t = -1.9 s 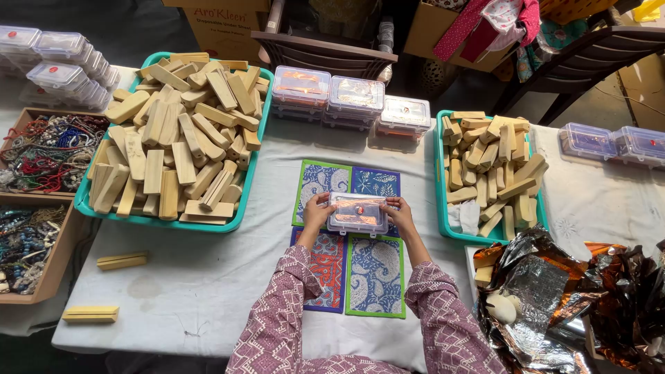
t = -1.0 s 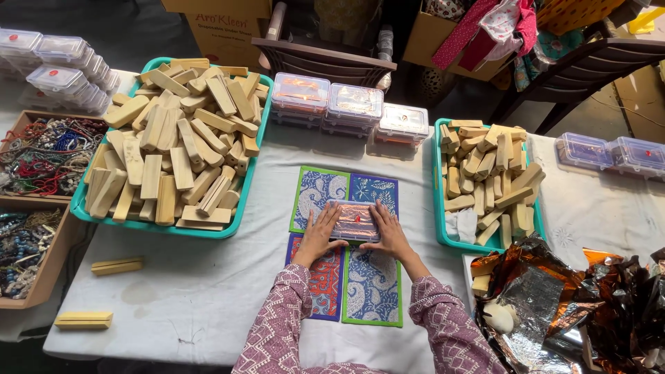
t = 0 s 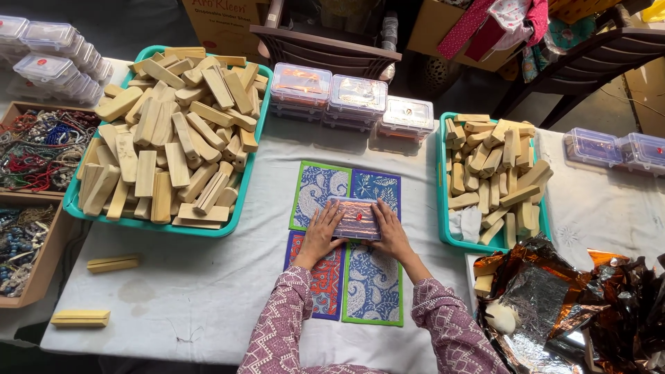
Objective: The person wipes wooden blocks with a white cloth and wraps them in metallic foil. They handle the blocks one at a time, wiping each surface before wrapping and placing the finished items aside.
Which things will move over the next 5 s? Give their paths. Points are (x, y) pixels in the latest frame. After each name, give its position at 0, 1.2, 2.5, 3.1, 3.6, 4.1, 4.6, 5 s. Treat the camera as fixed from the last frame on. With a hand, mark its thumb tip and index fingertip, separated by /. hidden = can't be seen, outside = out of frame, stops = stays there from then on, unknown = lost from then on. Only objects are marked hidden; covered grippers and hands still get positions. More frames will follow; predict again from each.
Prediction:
white cloth: (465, 223) (463, 215) (351, 211) (346, 205) (370, 226) (337, 232) (364, 213) (330, 217)
left hand: (348, 242)/(345, 208) (343, 244)/(338, 209) (332, 247)/(320, 224) (336, 246)/(321, 226) (334, 245)/(324, 224) (330, 246)/(325, 224) stops
right hand: (361, 244)/(372, 202) (455, 209)/(460, 212) (348, 227)/(347, 209) (341, 221)/(340, 200) (371, 220)/(365, 202) (342, 239)/(332, 221) (364, 211)/(359, 195) (330, 228)/(323, 209)

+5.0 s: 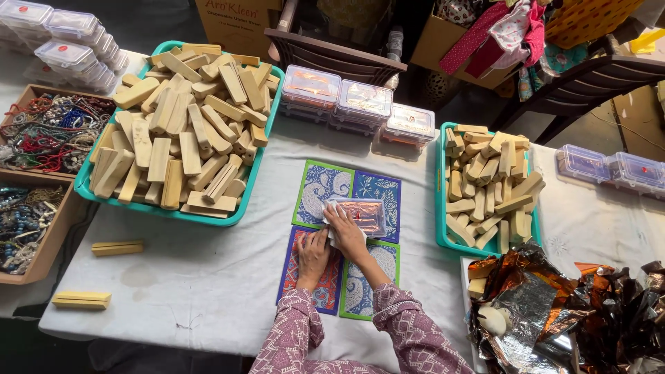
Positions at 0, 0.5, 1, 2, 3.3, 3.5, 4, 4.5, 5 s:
clear plastic box with foil-wrapped contents: (357, 218) (358, 225) (359, 229) (349, 224) (341, 222) (362, 222) (346, 242) (344, 221) (340, 217)
white cloth: (332, 215) (387, 235) (345, 221) (382, 215) (375, 216) (380, 221) (363, 205) (379, 222) (450, 224)
left hand: (328, 242)/(326, 225) (325, 225)/(322, 221) (334, 221)/(331, 210) (330, 218)/(328, 207) (306, 205)/(317, 206) (339, 215)/(338, 216) (343, 207)/(339, 203) (320, 199)/(318, 197) (316, 198)/(324, 197)
right hand: (331, 226)/(325, 207) (389, 226)/(390, 219) (346, 223)/(346, 204) (381, 205)/(385, 198) (377, 202)/(372, 198) (382, 210)/(383, 205) (356, 215)/(368, 193) (376, 232)/(380, 213) (430, 226)/(450, 213)

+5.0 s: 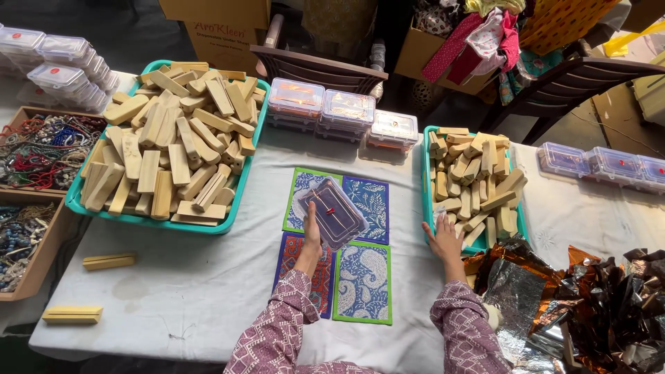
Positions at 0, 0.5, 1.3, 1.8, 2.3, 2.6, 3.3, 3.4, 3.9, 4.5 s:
clear plastic box with foil-wrapped contents: (332, 213) (352, 222) (409, 123) (393, 108) (390, 102) (396, 105) stops
white cloth: (441, 220) (447, 227) (447, 227) (447, 227) (447, 227) (447, 227) (437, 197) (435, 192) (370, 210) (343, 236)
left hand: (311, 203)/(319, 202) (346, 204)/(340, 207) (323, 231)/(317, 216) (323, 228)/(318, 214) (323, 229)/(318, 214) (324, 231)/(318, 217) (321, 237)/(319, 227) (320, 236)/(317, 226) (327, 231)/(324, 223) (344, 231)/(346, 227)
right hand: (422, 225)/(441, 211) (372, 222)/(370, 212) (418, 148)/(425, 153) (402, 134)/(424, 141) (400, 129)/(425, 138) (386, 152)/(404, 156) (439, 201)/(454, 191) (432, 201)/(441, 191) (379, 205)/(370, 202) (364, 224)/(356, 215)

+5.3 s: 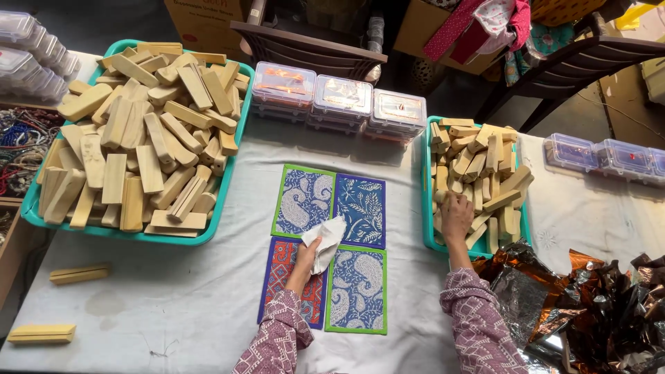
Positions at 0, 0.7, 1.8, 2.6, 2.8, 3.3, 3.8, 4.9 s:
white cloth: (325, 240) (313, 239) (314, 234) (313, 236) (310, 235) (299, 238) (372, 244) (367, 241)
pale wooden block: hidden hidden hidden (431, 191) (377, 204) (329, 240) (328, 235) (378, 271)
left hand: (319, 236)/(321, 233) (312, 234)/(313, 228) (314, 230)/(314, 225) (309, 228)/(312, 224) (308, 229)/(307, 231) (301, 221)/(301, 216) (327, 242)/(330, 231) (365, 276)/(379, 256)
right hand: (439, 212)/(439, 197) (350, 232)/(355, 210) (429, 195)/(437, 190) (421, 200)/(434, 195) (373, 215)/(384, 201) (337, 233)/(342, 218) (393, 232)/(383, 220) (391, 235)/(374, 217)

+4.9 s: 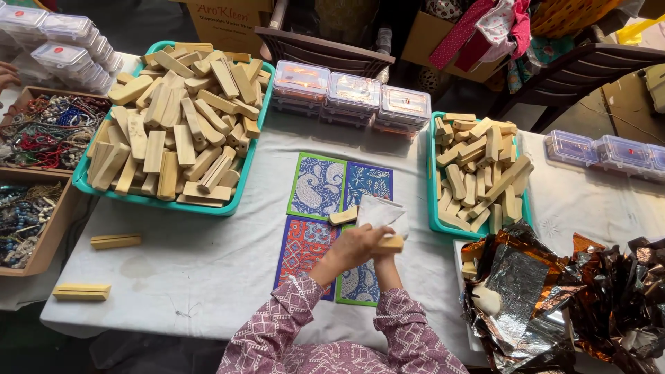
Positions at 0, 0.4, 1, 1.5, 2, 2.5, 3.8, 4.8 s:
white cloth: (379, 213) (378, 228) (364, 187) (337, 193) (369, 206) (371, 202) stops
pale wooden block: (389, 244) (348, 205) (327, 198) (323, 177) (344, 196) (360, 210) (355, 188) (356, 181)
left hand: (377, 250)/(390, 230) (364, 215)/(350, 199) (326, 198)/(323, 191) (337, 184)/(316, 169) (356, 204)/(338, 191) (359, 232)/(353, 207) (372, 253)/(367, 247) (346, 220)/(348, 211)
right hand: (399, 217)/(384, 200) (386, 210)/(368, 195) (375, 199)/(367, 191) (371, 207)/(370, 202) (376, 203)/(360, 193) (375, 194)/(361, 191) (369, 196)/(364, 194) (376, 192)/(370, 189)

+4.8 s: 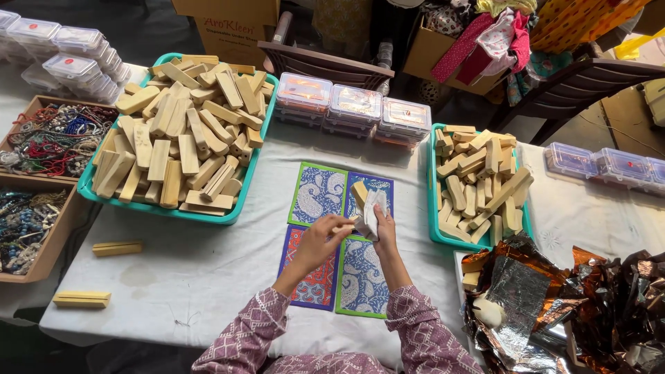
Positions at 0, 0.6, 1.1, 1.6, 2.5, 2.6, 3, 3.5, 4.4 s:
white cloth: (372, 212) (382, 195) (362, 211) (376, 215) (380, 201) (383, 198) (347, 213) (380, 202) (368, 207)
pale wooden block: (361, 195) (371, 217) (345, 210) (370, 227) (363, 210) (368, 219) (335, 192) (364, 219) (357, 220)
left hand: (350, 234)/(353, 224) (374, 232)/(365, 202) (350, 215)/(336, 192) (369, 248)/(367, 225) (354, 221)/(346, 220) (360, 224)/(356, 221) (350, 224)/(325, 199) (353, 229)/(352, 214) (361, 229)/(357, 212)
right hand: (380, 206)/(374, 203) (386, 190)/(380, 190) (363, 207)/(360, 207) (380, 208)/(370, 211) (381, 196)/(379, 194) (389, 193)/(383, 192) (351, 208)/(346, 204) (384, 197)/(379, 196) (378, 205)/(370, 205)

